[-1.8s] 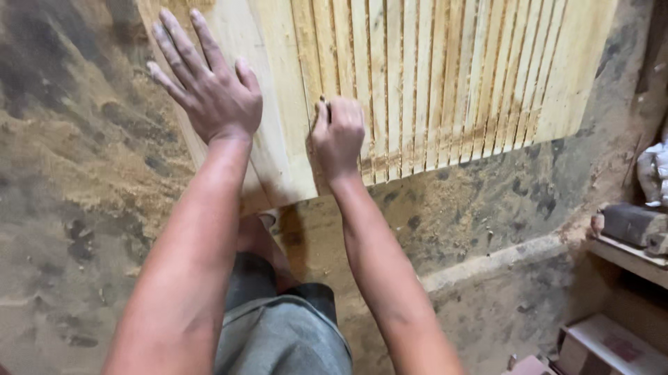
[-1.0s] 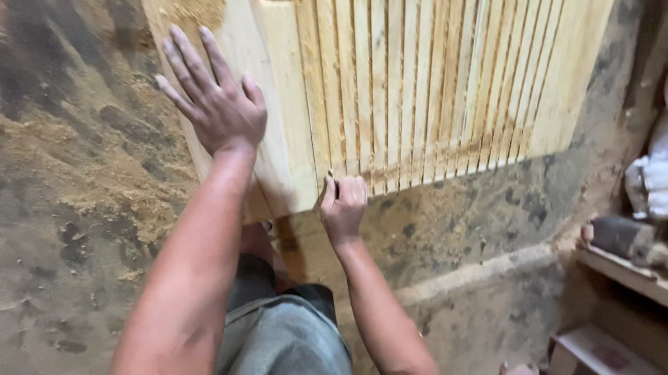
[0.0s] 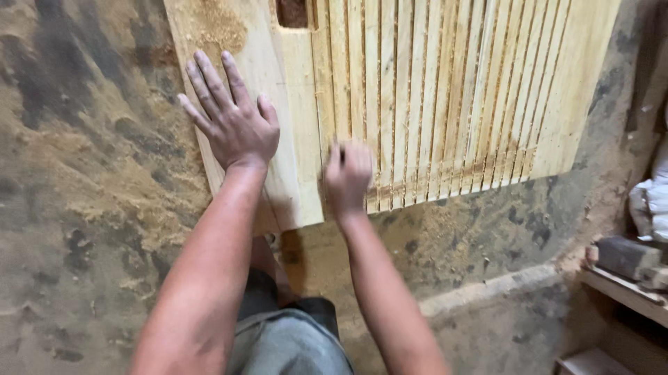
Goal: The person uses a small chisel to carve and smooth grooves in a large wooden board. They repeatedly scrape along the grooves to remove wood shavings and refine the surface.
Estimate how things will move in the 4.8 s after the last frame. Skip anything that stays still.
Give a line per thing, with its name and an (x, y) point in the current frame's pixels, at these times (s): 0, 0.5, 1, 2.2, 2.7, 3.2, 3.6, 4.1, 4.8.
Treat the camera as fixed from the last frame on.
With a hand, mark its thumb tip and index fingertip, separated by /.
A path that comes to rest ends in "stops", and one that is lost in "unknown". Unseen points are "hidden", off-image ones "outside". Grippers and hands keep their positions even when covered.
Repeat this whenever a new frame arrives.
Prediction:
small brown scraping tool (folded sandpaper piece): (340, 151) (335, 72) (335, 69) (331, 41) (336, 106) (358, 298) (455, 139) (451, 132) (443, 136)
left hand: (261, 99)/(220, 53) (259, 97)/(219, 51) (260, 101)/(222, 56) (260, 95)/(217, 49) (262, 97)/(219, 48) (266, 100)/(227, 54) (255, 97)/(219, 55) (246, 105)/(211, 60) (328, 192)/(324, 172)
right hand: (334, 143)/(331, 152) (333, 69)/(329, 80) (332, 79)/(332, 91) (331, 44)/(330, 56) (334, 99)/(329, 113) (351, 283)/(356, 286) (455, 136)/(456, 136) (446, 131)/(462, 130) (439, 141)/(454, 138)

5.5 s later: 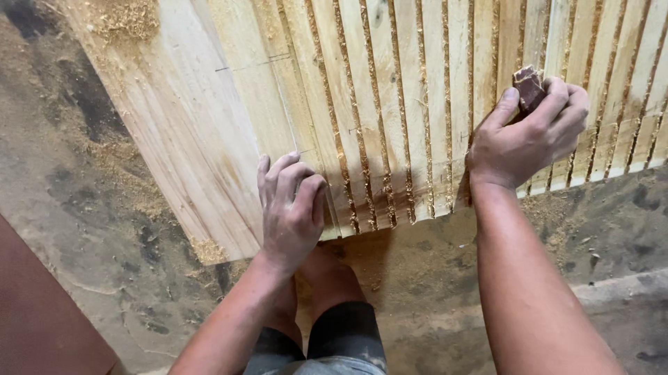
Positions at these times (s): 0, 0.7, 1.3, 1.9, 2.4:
left hand: (323, 184)/(319, 181) (332, 210)/(320, 178) (335, 181)/(327, 180) (346, 166)/(339, 161) (318, 132)/(307, 104)
right hand: (519, 100)/(550, 88) (517, 96)/(553, 79) (522, 92)/(555, 80) (524, 82)/(552, 80) (511, 90)/(548, 77)

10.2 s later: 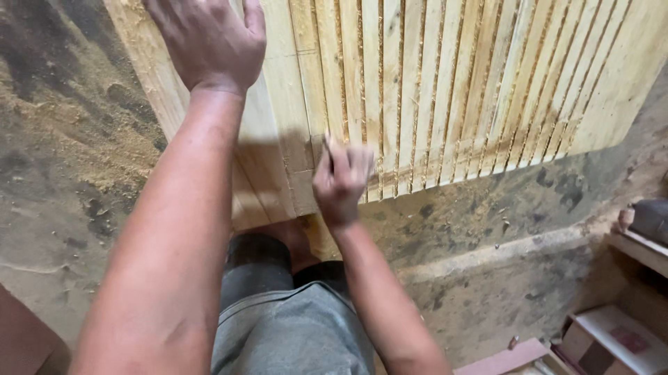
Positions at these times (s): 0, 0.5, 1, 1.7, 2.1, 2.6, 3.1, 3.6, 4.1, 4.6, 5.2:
small brown scraping tool (folded sandpaper piece): (329, 149) (330, 164) (330, 161) (319, 65) (319, 73) (312, 36) (309, 31) (331, 181) (332, 157) (332, 141) (336, 165)
right hand: (327, 143)/(330, 138) (328, 147)/(329, 143) (326, 142)/(327, 138) (319, 79)/(319, 78) (316, 65)/(314, 69) (310, 35)/(303, 34) (304, 13)/(304, 13) (326, 161)/(327, 160) (326, 140)/(326, 144) (331, 143)/(331, 146) (331, 151)/(333, 149)

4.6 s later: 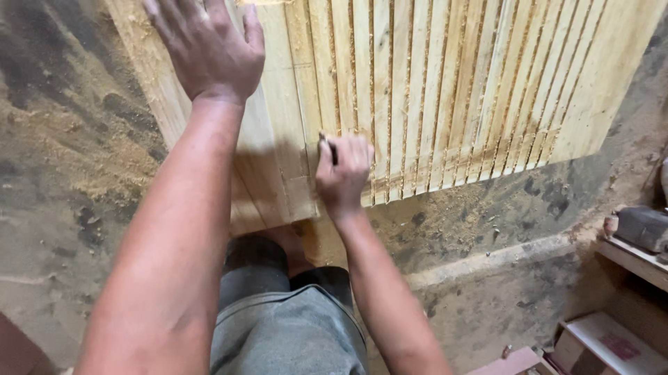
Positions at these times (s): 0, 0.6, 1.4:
small brown scraping tool (folded sandpaper piece): (329, 149) (333, 172) (317, 39)
right hand: (328, 151)/(328, 154) (329, 158)/(330, 156) (313, 38)/(314, 40)

